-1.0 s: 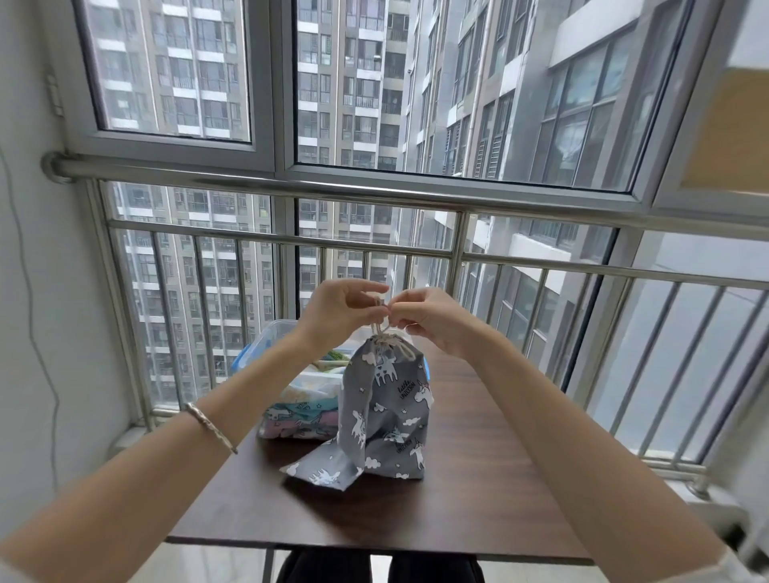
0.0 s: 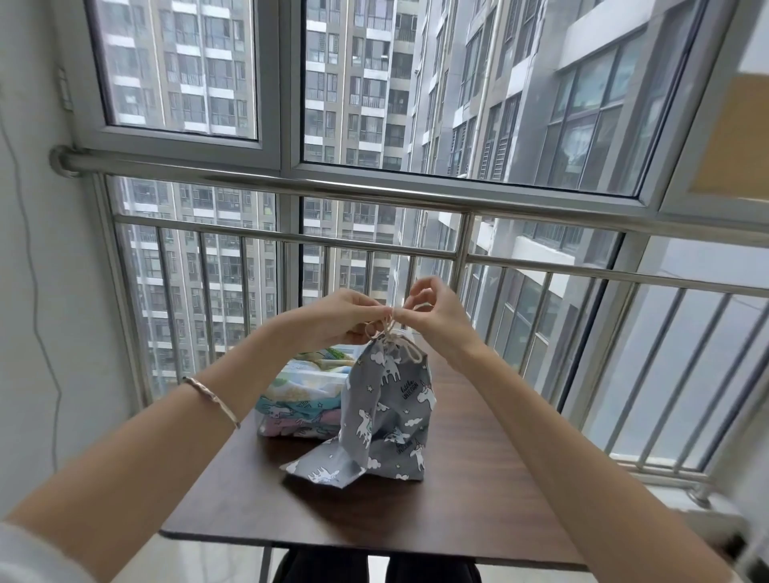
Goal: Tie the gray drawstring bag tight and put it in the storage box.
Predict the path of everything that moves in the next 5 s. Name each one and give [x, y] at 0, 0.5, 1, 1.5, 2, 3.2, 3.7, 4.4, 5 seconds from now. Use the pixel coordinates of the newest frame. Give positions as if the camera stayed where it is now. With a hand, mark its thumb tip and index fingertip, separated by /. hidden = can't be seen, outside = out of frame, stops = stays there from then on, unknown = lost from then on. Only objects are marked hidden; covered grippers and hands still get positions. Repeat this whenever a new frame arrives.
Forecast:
gray patterned drawstring bag: [382, 417] [382, 410] [378, 422] [376, 431] [379, 403] [367, 273] [342, 352] [331, 369] [333, 362]
left hand: [391, 314]/[395, 327] [376, 325]/[380, 331] [361, 351]/[372, 334] [382, 340]/[377, 350] [343, 313]/[345, 329] [323, 293]/[319, 295] [309, 330]/[304, 320] [297, 367]/[315, 359] [277, 368]/[287, 368]
right hand: [390, 315]/[403, 303] [423, 321]/[426, 329] [421, 339]/[428, 348] [413, 360]/[392, 320] [378, 334]/[384, 331] [433, 200]/[429, 206] [394, 351]/[394, 324] [370, 375]/[373, 376] [390, 354]/[378, 355]

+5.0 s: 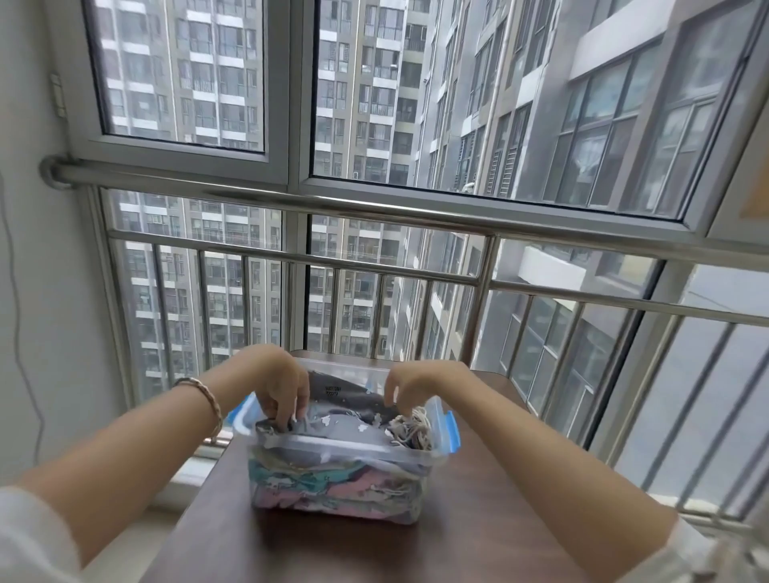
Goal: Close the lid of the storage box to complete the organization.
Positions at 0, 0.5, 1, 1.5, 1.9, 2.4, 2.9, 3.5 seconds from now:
clear plastic lid with blue handle: hidden hidden [350, 374] [353, 339] [362, 335] [348, 404] [376, 414] [392, 420]
clear storage box with blue latches: [340, 454] [340, 454] [340, 454] [340, 454] [340, 454] [341, 460] [372, 465] [387, 472]
left hand: [277, 425]/[289, 423] [295, 336]/[289, 342] [317, 369]/[286, 373] [305, 299]/[295, 322] [263, 280]/[286, 308] [261, 399]/[257, 395] [286, 423]/[271, 380] [300, 432]/[281, 395]
right hand: [411, 409]/[395, 407] [392, 348]/[384, 348] [393, 379]/[409, 371] [417, 317]/[416, 342] [455, 329]/[434, 349] [425, 417]/[436, 395] [455, 437]/[499, 430] [484, 448]/[501, 420]

